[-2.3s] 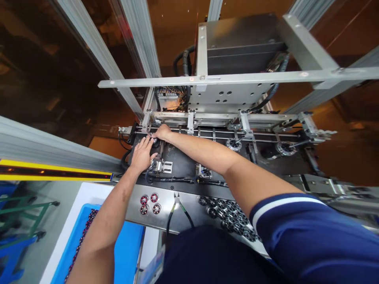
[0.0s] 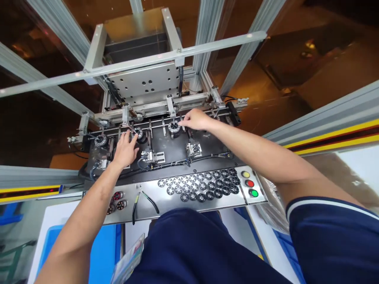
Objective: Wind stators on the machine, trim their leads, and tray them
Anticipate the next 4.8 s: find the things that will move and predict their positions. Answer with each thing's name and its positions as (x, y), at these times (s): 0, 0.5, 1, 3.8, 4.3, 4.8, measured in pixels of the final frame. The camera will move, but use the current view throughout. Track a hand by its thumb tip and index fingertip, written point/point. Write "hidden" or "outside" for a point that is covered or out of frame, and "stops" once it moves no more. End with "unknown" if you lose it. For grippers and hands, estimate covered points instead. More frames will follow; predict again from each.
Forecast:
left hand: (137, 146)/(137, 133) (168, 144)/(167, 132) (178, 141)/(178, 127) (205, 132)/(219, 117) (101, 211)/(93, 201) (112, 217)/(96, 213)
right hand: (182, 123)/(186, 124) (176, 124)/(180, 123) (173, 125)/(177, 120) (240, 108)/(242, 103) (246, 205)/(248, 189) unknown

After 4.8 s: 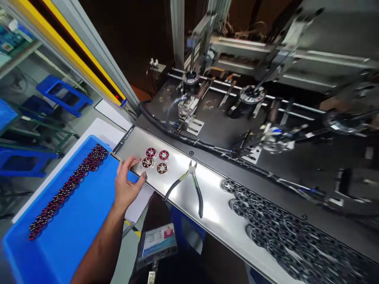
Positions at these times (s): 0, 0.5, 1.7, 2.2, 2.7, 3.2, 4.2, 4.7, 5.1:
copper-wound stator: (147, 163) (145, 164) outside outside outside outside outside outside outside
left hand: (143, 170)/(133, 154) (151, 165)/(134, 150) outside outside outside outside outside outside outside

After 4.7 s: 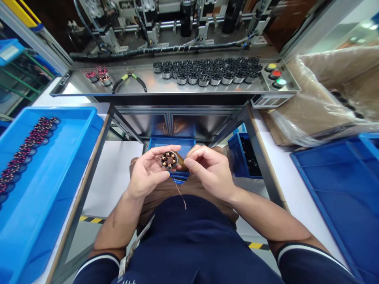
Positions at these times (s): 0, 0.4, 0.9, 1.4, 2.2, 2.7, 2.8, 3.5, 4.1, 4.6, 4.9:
copper-wound stator: (169, 160) (173, 167) (173, 168) (167, 163) (166, 170) (166, 169) (164, 169) (172, 169) (169, 165) (172, 161) (173, 156)
left hand: (172, 173)/(172, 149) (181, 173)/(172, 154) (180, 173)/(174, 157) (178, 170)/(166, 151) (173, 177)/(171, 158) (174, 176)/(167, 156) (173, 174)/(167, 154) (179, 180)/(179, 159) (184, 174)/(165, 155) (165, 168)/(168, 154) (161, 181)/(164, 154)
right hand: (184, 159)/(189, 167) (179, 165)/(184, 167) (181, 157)/(184, 162) (180, 163)/(184, 170) (179, 170)/(176, 170) (178, 176)/(176, 183) (176, 180)/(174, 180) (177, 181)/(176, 180) (181, 161)/(179, 168) (181, 157)/(181, 166) (186, 152)/(186, 162)

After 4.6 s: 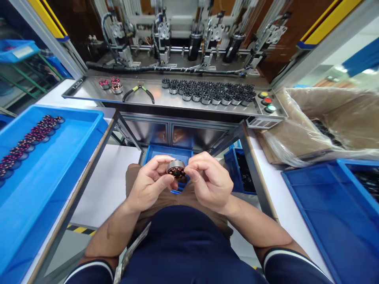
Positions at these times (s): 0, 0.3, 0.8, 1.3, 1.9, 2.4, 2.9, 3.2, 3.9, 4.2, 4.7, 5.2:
copper-wound stator: (176, 169) (179, 165) (180, 178) (180, 172) (176, 172) (178, 183) (180, 180) (177, 171) (174, 172) (179, 175) (180, 176) (180, 166)
left hand: (171, 176)/(173, 162) (167, 187)/(170, 162) (176, 182)/(178, 173) (185, 184)/(174, 166) (179, 181)/(171, 165) (173, 184)/(181, 176) (179, 186)/(180, 172) (177, 192)/(166, 166) (157, 171)/(164, 155) (173, 161)/(193, 183) (168, 155)/(194, 172) (181, 174)/(174, 158)
right hand: (185, 166)/(186, 174) (190, 162)/(190, 171) (188, 175)/(189, 180) (188, 162)/(189, 177) (181, 163)/(182, 176) (185, 179)/(186, 184) (187, 185)/(187, 179) (189, 168)/(189, 176) (191, 160)/(192, 172) (191, 165)/(193, 176) (190, 169)/(191, 176) (193, 156)/(196, 170)

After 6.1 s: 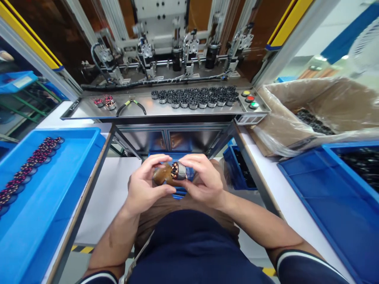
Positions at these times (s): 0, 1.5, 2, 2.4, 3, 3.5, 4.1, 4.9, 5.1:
copper-wound stator: (179, 171) (165, 180) (162, 175) (158, 173) (113, 176) (95, 187) (121, 183) (143, 162) (148, 159)
green-and-black wire cutters: (131, 104) (131, 104) (131, 104) (131, 104) (127, 104) (168, 152) (181, 200) (167, 180) (170, 178)
left hand: (177, 188)/(167, 155) (168, 187)/(167, 171) (169, 184)/(163, 166) (165, 184)/(158, 164) (118, 180)/(108, 169) (104, 193)/(94, 180) (128, 190)/(120, 173) (148, 168)/(142, 154) (152, 165)/(146, 150)
right hand: (174, 180)/(177, 163) (181, 177)/(177, 167) (174, 175)/(173, 179) (176, 167)/(177, 174) (130, 104)/(135, 100) (170, 145)/(167, 146) (182, 227)/(171, 193) (172, 191)/(156, 168) (175, 188)/(159, 167)

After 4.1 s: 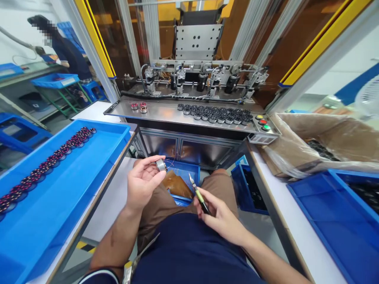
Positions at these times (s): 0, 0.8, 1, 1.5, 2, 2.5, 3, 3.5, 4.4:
copper-wound stator: (160, 165) (173, 155) (177, 154) (177, 155) (177, 158) (177, 159) (178, 160) stops
green-and-black wire cutters: (198, 194) (189, 168) (192, 167) (194, 168) (192, 169) (192, 169) (194, 173) (193, 172) (199, 167)
left hand: (165, 171)/(159, 158) (177, 161)/(174, 149) (179, 159)/(177, 146) (176, 156)/(176, 149) (177, 161)/(179, 152) (178, 162)/(179, 154) (180, 164)/(181, 156) (179, 164)/(180, 156) (181, 170)/(181, 156)
right hand: (198, 216)/(190, 187) (191, 186)/(182, 163) (193, 184)/(184, 162) (195, 182)/(187, 163) (195, 185)/(185, 164) (195, 185)/(186, 164) (195, 189)/(185, 169) (195, 188)/(186, 166) (200, 184)/(192, 165)

